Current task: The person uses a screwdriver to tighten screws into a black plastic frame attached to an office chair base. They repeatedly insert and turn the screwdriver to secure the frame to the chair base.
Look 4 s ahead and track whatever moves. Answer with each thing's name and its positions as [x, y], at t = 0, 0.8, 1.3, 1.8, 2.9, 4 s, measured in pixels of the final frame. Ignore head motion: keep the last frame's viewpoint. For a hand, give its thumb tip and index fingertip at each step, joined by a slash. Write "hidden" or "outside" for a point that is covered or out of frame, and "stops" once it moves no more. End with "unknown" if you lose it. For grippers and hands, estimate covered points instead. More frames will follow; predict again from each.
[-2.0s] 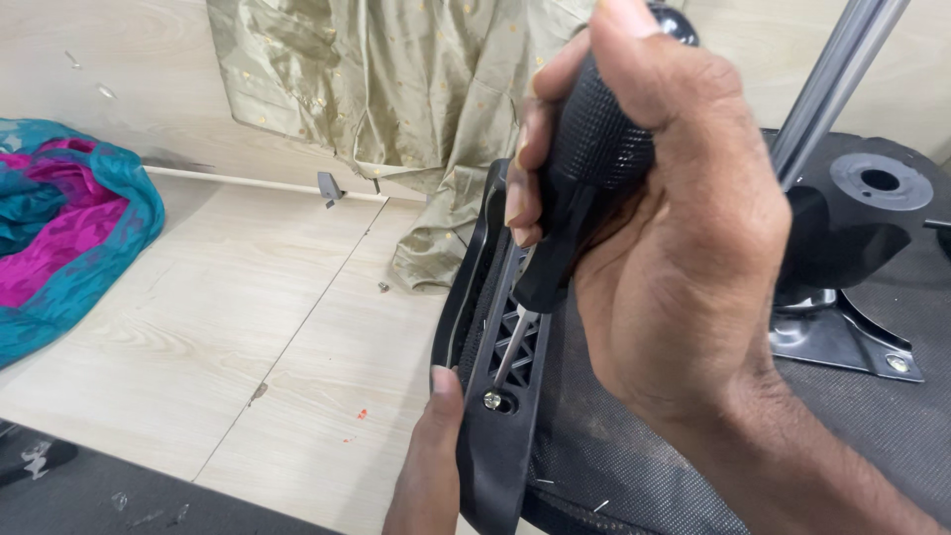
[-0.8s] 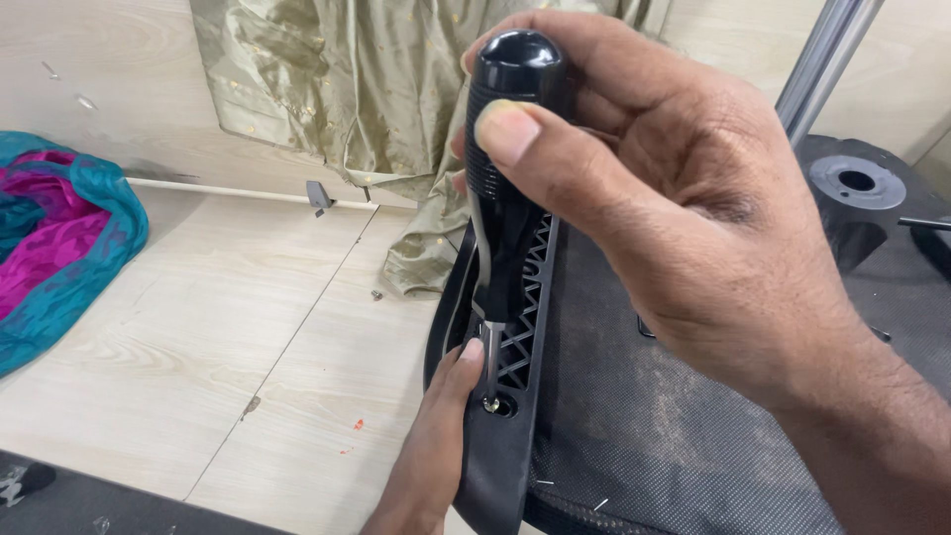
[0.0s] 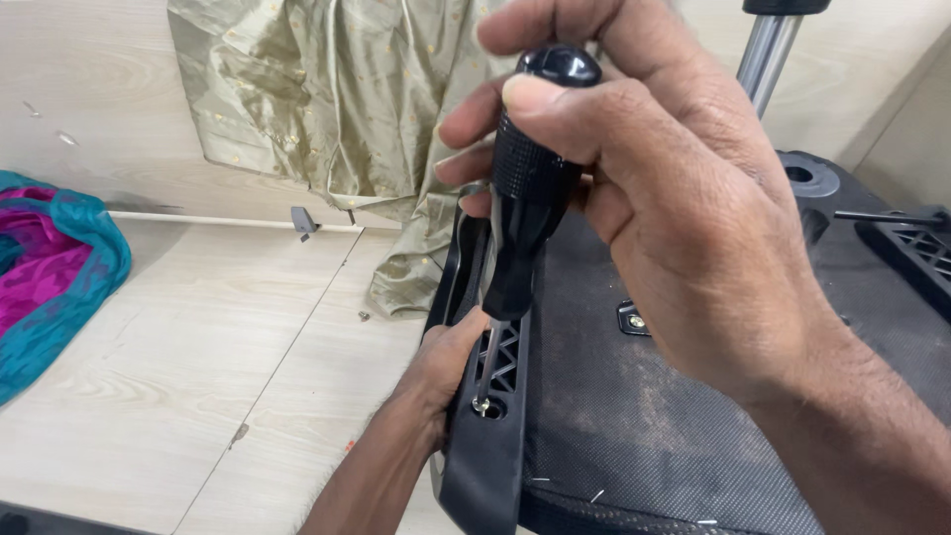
black-handled screwdriver: [520, 241] [639, 369] [591, 366] [602, 363] [505, 225] [483, 261]
left hand: [497, 296]/[515, 352] [490, 306]/[507, 345] [490, 318]/[516, 346] [487, 309]/[509, 328] [495, 317]/[501, 342] [501, 312]/[504, 341]
right hand: [562, 106]/[497, 45] [513, 282]/[541, 304] [503, 300]/[514, 295] [507, 302]/[513, 290] [538, 135]/[504, 89] [425, 187]/[465, 43]

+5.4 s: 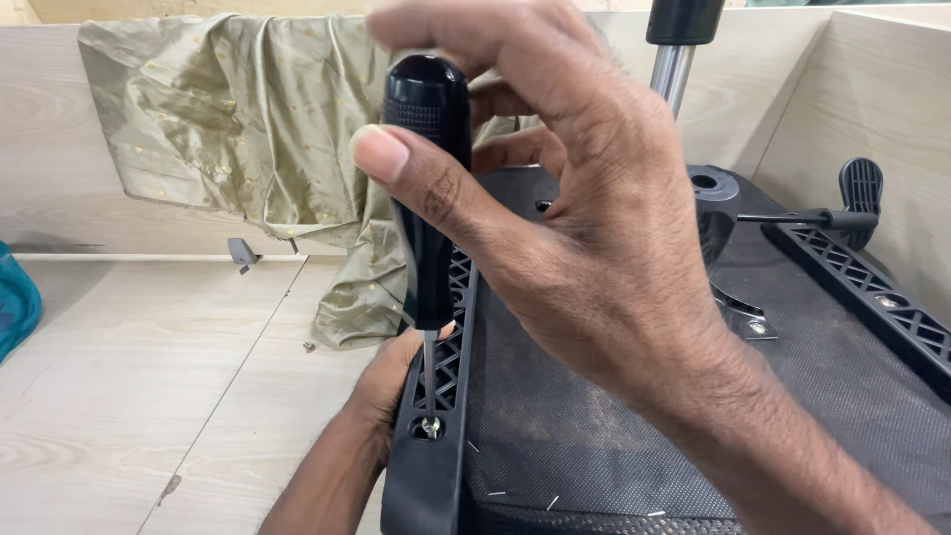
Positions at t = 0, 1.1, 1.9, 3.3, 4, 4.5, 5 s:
black-handled screwdriver: [428, 250] [440, 250] [412, 249] [412, 273] [408, 244] [407, 231] [410, 234]
left hand: [448, 320]/[461, 347] [443, 323]/[458, 346] [450, 321]/[458, 353] [451, 326]/[463, 353] [447, 325]/[459, 350] [439, 298]/[448, 346] [462, 321]/[446, 359]
right hand: [408, 163]/[414, 32] [400, 174]/[389, 72] [411, 173]/[388, 58] [373, 229]/[393, 121] [433, 181]/[410, 80] [438, 155]/[431, 61] [439, 156]/[435, 89]

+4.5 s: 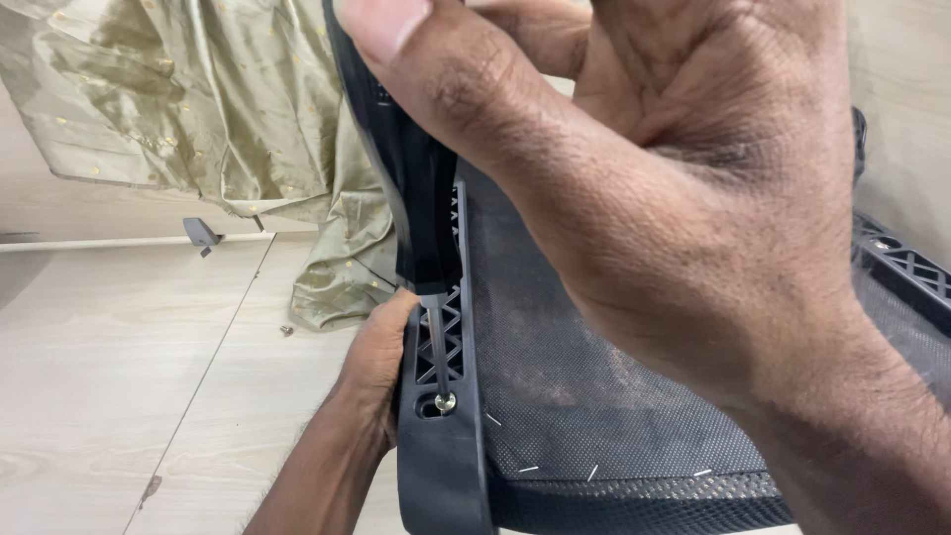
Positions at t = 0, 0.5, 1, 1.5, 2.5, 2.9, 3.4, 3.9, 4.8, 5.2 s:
black-handled screwdriver: [416, 186] [420, 189] [424, 208] [432, 212] [424, 210] [419, 214] [434, 222] [439, 222] stops
silver screw: [444, 401] [450, 415] [447, 421] [451, 423] [446, 423] [450, 428] [445, 421] stops
left hand: [435, 271]/[448, 320] [460, 293]/[446, 334] [455, 289]/[448, 329] [460, 289]/[449, 329] [455, 288]/[454, 335] [457, 283]/[445, 335] [447, 325]/[457, 330] [453, 331]/[457, 332] [460, 316]/[463, 330] [458, 308]/[459, 328]
right hand: [454, 83]/outside [455, 86]/[443, 1] [437, 143]/outside [441, 111]/outside [404, 83]/outside [460, 101]/outside [409, 118]/outside [389, 122]/outside [423, 142]/[408, 17] [443, 142]/[430, 19]

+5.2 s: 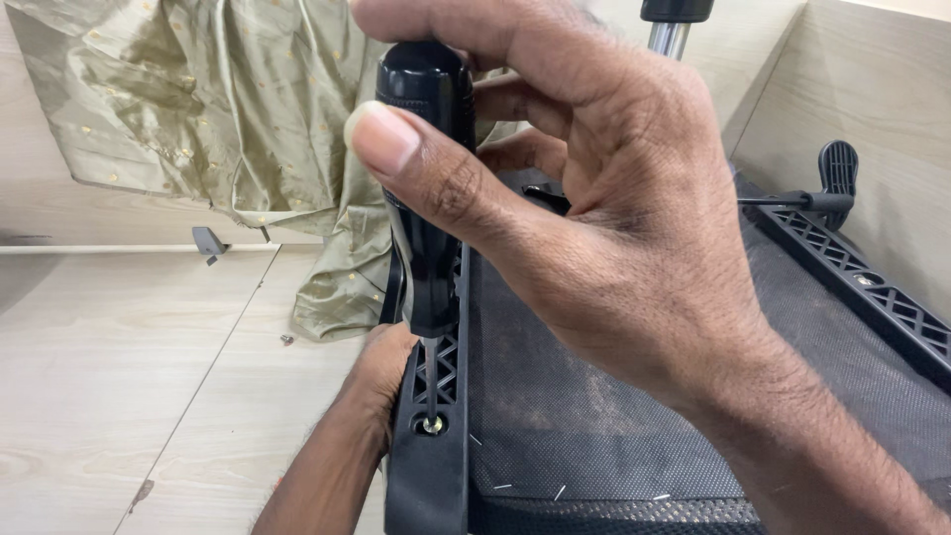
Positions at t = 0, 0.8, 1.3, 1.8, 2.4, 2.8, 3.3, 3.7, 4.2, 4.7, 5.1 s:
black-handled screwdriver: [429, 247] [426, 248] [449, 251] [409, 251] [445, 237] [428, 232] [441, 230] [459, 242] [440, 242] [431, 236] [438, 242]
left hand: [450, 321]/[449, 340] [454, 305]/[449, 337] [440, 322]/[443, 340] [443, 330]/[450, 344] [437, 305]/[442, 339] [445, 303]/[437, 342] [437, 314]/[443, 338] [436, 319]/[445, 338] [442, 307]/[446, 338] [448, 312]/[453, 338] [456, 314]/[461, 337]
right hand: [430, 175]/[422, 65] [384, 154]/[402, 48] [408, 145]/[385, 50] [372, 155]/[355, 74] [427, 140]/[426, 86] [388, 156]/[391, 52] [391, 143]/[407, 29] [395, 127]/[418, 11] [445, 137]/outside [444, 159]/[394, 11] [414, 148]/[411, 38]

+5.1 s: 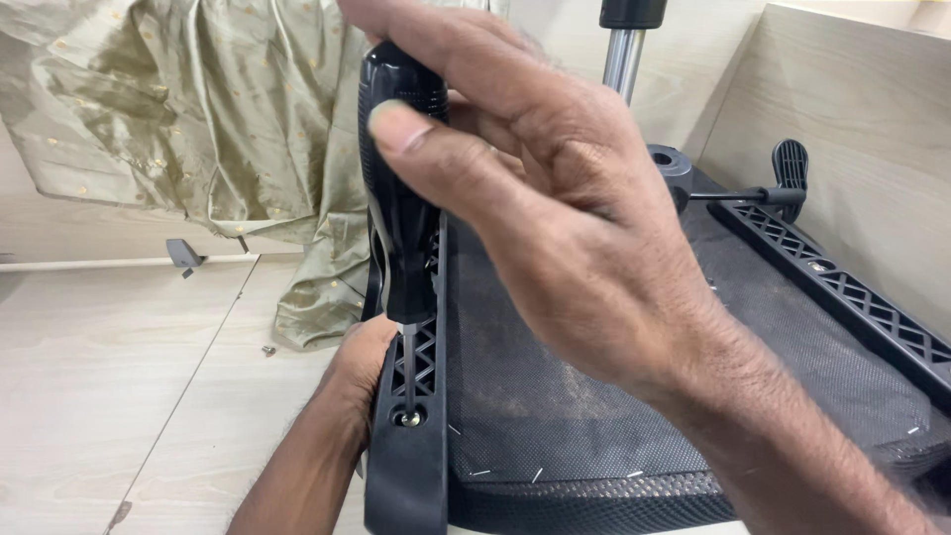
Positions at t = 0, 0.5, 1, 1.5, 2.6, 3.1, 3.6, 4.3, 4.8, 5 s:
black-handled screwdriver: [406, 235] [397, 247] [407, 246] [491, 127] outside [498, 16] [435, 82] [452, 88] [429, 74] [425, 70]
left hand: [436, 313]/[442, 335] [434, 314]/[443, 333] [429, 312]/[445, 324] [414, 293]/[443, 323] [404, 198]/[405, 245] [400, 183]/[392, 232] [404, 189]/[388, 239] [387, 192]/[377, 251] [388, 182]/[391, 234] [392, 185]/[391, 237]
right hand: [379, 149]/[375, 53] [390, 177]/[361, 66] [387, 165]/[378, 90] [509, 37]/[520, 3] outside outside outside outside outside outside

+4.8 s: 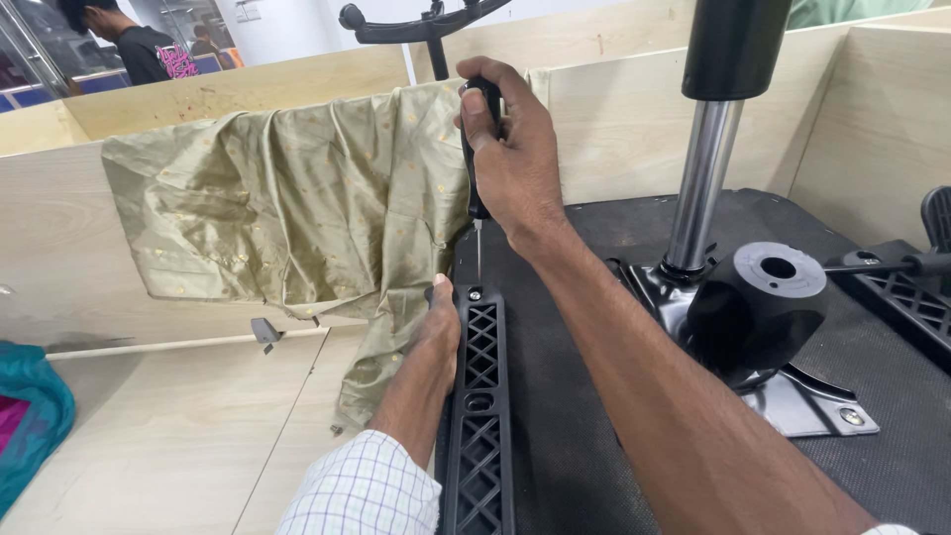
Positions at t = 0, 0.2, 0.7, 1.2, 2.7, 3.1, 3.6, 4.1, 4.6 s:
black-handled screwdriver: [477, 187] [472, 184] [472, 193] [470, 195] [462, 197] [470, 198] stops
right hand: [461, 95]/[458, 70] [457, 94]/[459, 68] [448, 112]/[453, 81] [448, 114]/[452, 82] [431, 121]/[439, 93] [448, 106]/[456, 97] [431, 101]/[438, 60] [438, 117]/[446, 72] [458, 107]/[447, 83]

